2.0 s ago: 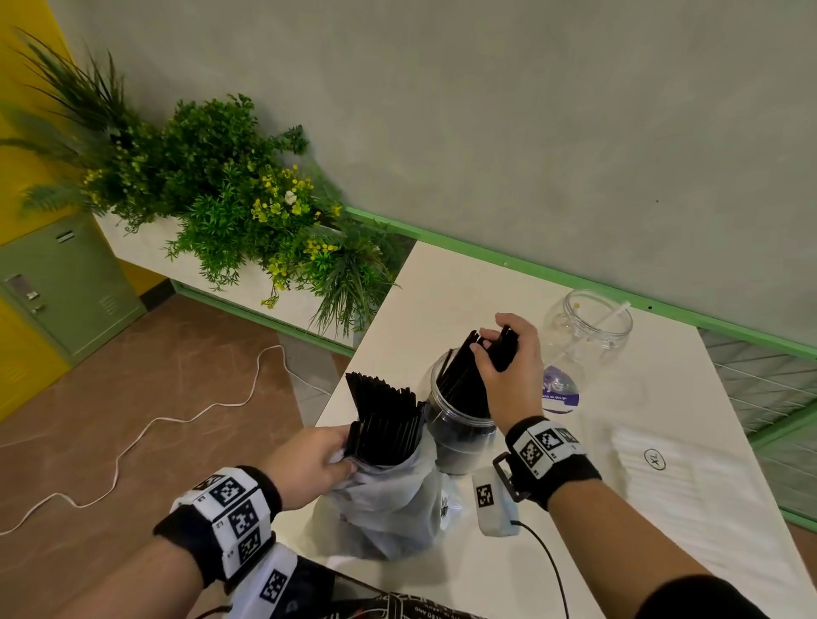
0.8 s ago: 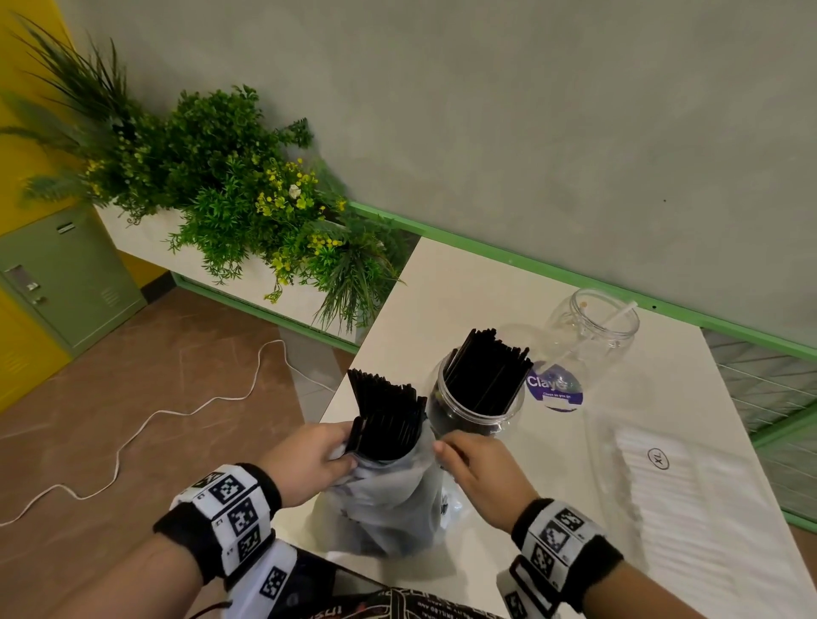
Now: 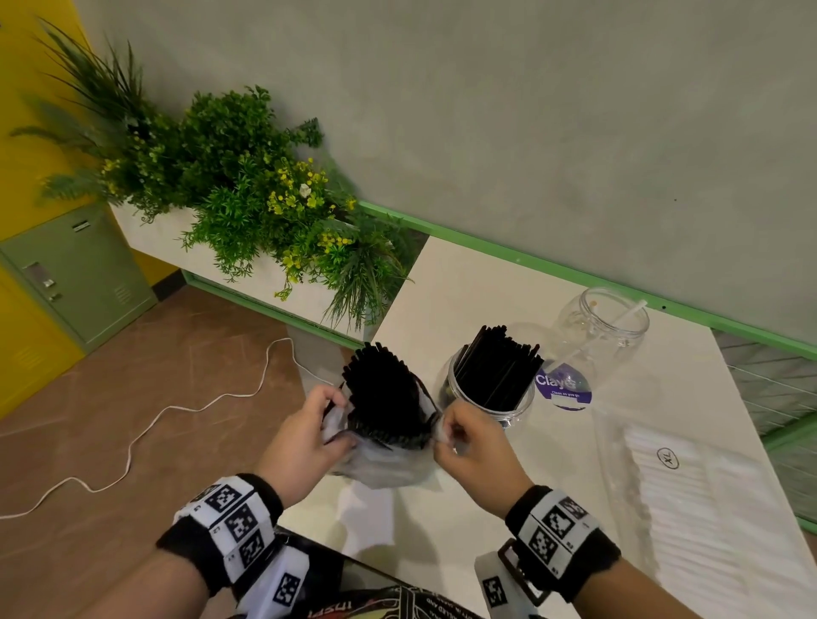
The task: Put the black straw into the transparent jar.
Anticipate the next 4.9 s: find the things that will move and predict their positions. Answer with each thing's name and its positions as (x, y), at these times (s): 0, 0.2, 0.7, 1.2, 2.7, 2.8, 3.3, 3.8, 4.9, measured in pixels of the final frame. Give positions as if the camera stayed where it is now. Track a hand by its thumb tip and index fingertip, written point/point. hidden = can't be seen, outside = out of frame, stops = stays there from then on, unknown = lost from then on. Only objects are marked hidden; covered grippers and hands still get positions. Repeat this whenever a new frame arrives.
translucent plastic bag: (386, 459) (385, 469) (396, 463) (396, 461) (395, 477) (394, 478) (401, 478) (411, 476) (415, 476)
bundle of black straws: hidden hidden hidden hidden (415, 415) (419, 416) (438, 414) (473, 377) (553, 314)
left hand: (351, 439)/(346, 411) (359, 443)/(348, 390) (361, 436)/(364, 391) (365, 434)/(365, 392) (381, 466)/(377, 419) (378, 465)/(375, 421) (381, 452)/(376, 416) (388, 450)/(382, 414) (392, 453)/(388, 411)
right hand: (441, 446)/(448, 444) (433, 456)/(453, 460) (487, 367)/(507, 335) (451, 350)/(466, 329) (385, 447)/(396, 391) (388, 447)/(406, 393) (395, 435)/(431, 423) (476, 324)/(494, 298) (595, 280)/(644, 236)

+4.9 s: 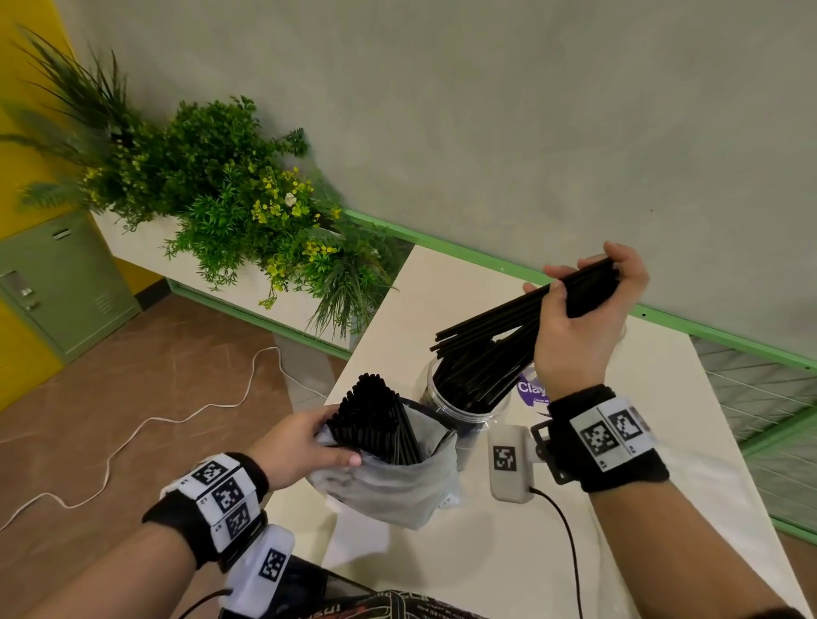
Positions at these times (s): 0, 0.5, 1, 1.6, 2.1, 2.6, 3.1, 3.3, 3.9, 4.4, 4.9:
bundle of black straws: (523, 322) (479, 364) (470, 374) hidden hidden hidden hidden hidden hidden hidden hidden
right hand: (563, 289)/(607, 246) (501, 334)/(515, 301) (463, 372)/(473, 332) (493, 372)/(476, 341) (499, 346)/(492, 319) (451, 357)/(462, 327) (475, 326)/(479, 320) (521, 339)/(512, 329) (520, 363)/(514, 362) (509, 365)/(517, 333) (452, 382)/(467, 312)

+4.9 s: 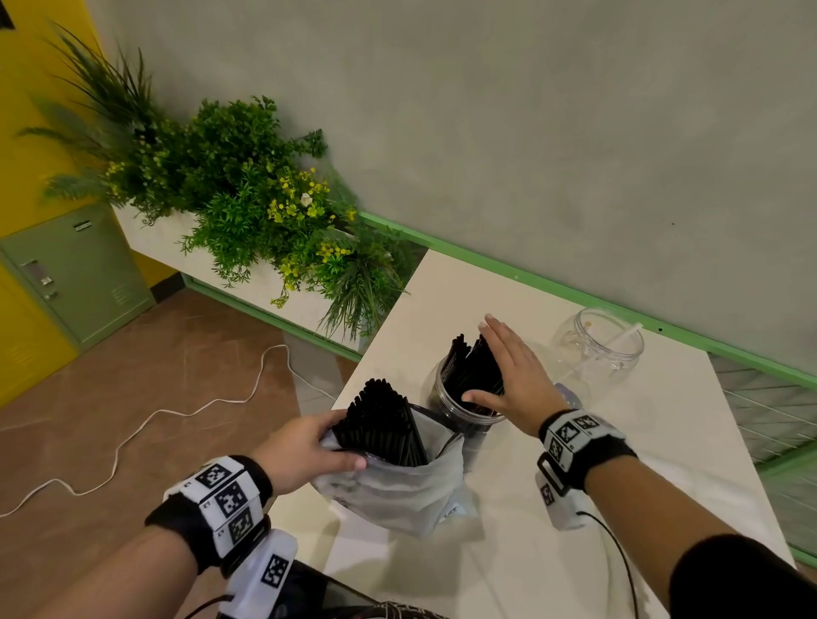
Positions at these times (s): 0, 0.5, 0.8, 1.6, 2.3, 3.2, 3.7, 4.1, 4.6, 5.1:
bundle of black straws: hidden hidden hidden hidden (442, 423) (475, 371) (549, 327) (515, 358) (484, 376) (489, 385)
left hand: (371, 468)/(367, 429) (365, 458)/(366, 426) (365, 464)/(368, 431) (374, 468)/(374, 428) (370, 468)/(372, 424) (379, 468)/(376, 416) stops
right hand: (464, 393)/(482, 322) (445, 353)/(459, 341) (455, 343)/(464, 318) (393, 466)/(413, 386) (410, 414)/(427, 415) (490, 309)/(507, 273) (595, 277)/(637, 245) (547, 319)/(571, 293) (475, 364)/(476, 349) (475, 370)/(475, 362)

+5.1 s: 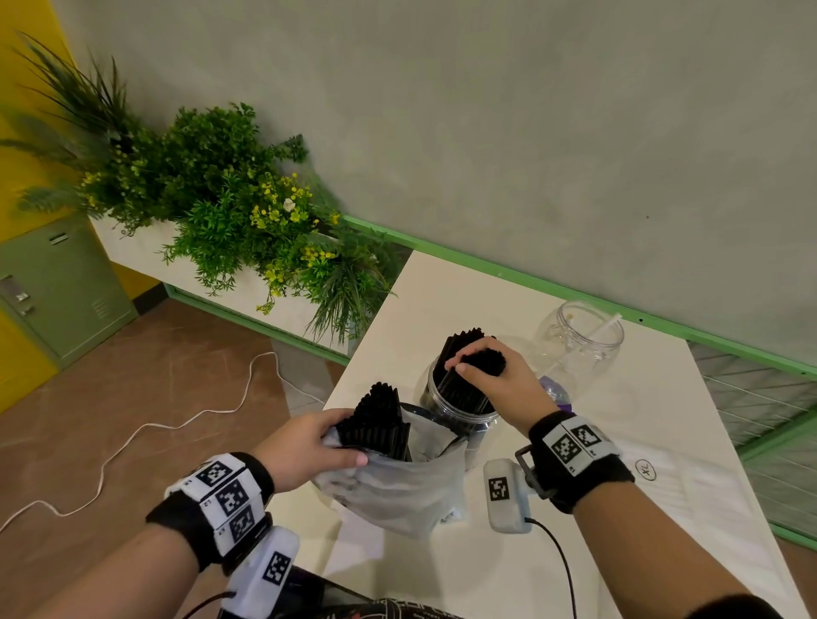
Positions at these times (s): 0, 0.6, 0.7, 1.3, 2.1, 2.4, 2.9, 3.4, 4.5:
right hand: (460, 365)/(460, 357) (474, 387)/(472, 352) (472, 387)/(465, 361) (449, 377)/(447, 358) (478, 366)/(473, 334) (432, 365)/(448, 320) (442, 351)/(453, 333) (439, 346)/(443, 342) (385, 472)/(399, 382)

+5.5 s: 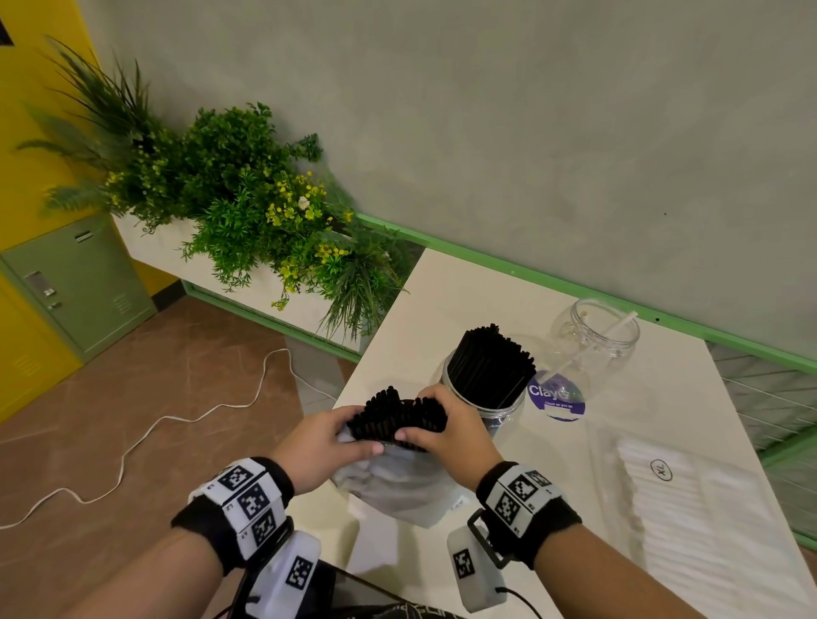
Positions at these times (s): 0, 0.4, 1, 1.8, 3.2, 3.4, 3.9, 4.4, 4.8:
translucent plastic bag: (402, 482) (401, 481) (409, 477) stops
bundle of black straws: (424, 419) (433, 412) (458, 377) (528, 344) (492, 364) hidden hidden hidden hidden
right hand: (394, 435)/(414, 409) (409, 410)/(419, 409) (464, 328)/(474, 286) (564, 296)/(596, 264) (498, 349)/(500, 310) (472, 342)/(465, 310) (469, 375)/(463, 346) (462, 362)/(471, 315) (461, 342)/(488, 321)

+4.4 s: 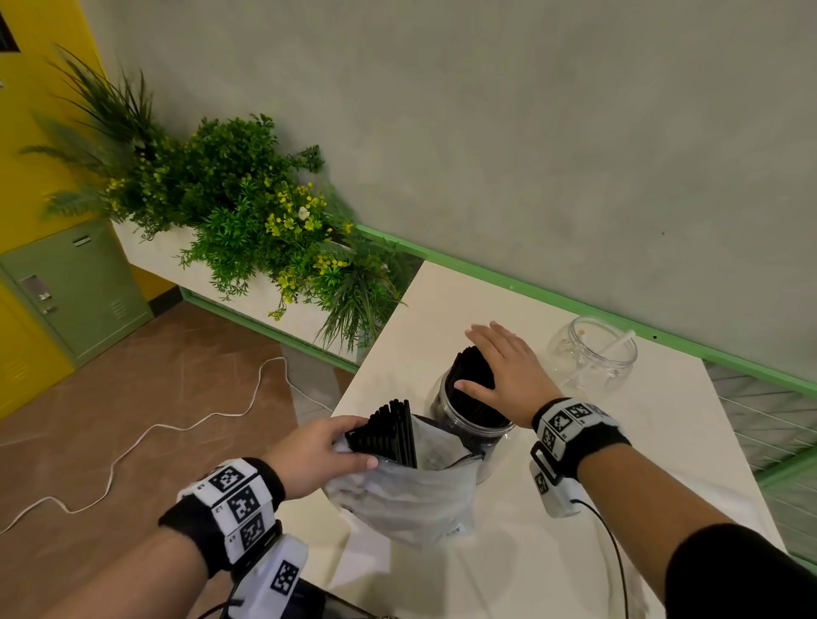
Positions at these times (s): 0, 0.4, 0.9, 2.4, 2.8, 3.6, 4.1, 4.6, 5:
translucent plastic bag: (408, 495) (408, 498) (407, 500) (398, 515) (399, 515) (405, 530) (417, 542) (434, 535) (425, 528)
bundle of black straws: (388, 434) (387, 434) (385, 439) (415, 447) (441, 446) (464, 470) (473, 471) (560, 420) (588, 339)
left hand: (378, 460)/(382, 429) (382, 463)/(381, 432) (375, 466)/(379, 433) (379, 471)/(401, 436) (367, 473)/(398, 438) (364, 498)/(400, 466) (395, 541)/(422, 496) (393, 541)/(410, 497) (396, 513)/(408, 493)
right hand: (458, 382)/(468, 333) (458, 360)/(485, 339) (454, 355)/(471, 325) (382, 453)/(400, 417) (418, 435)/(438, 414) (444, 460)/(472, 430) (436, 479)/(456, 464) (506, 424)/(516, 420) (528, 346)/(543, 342)

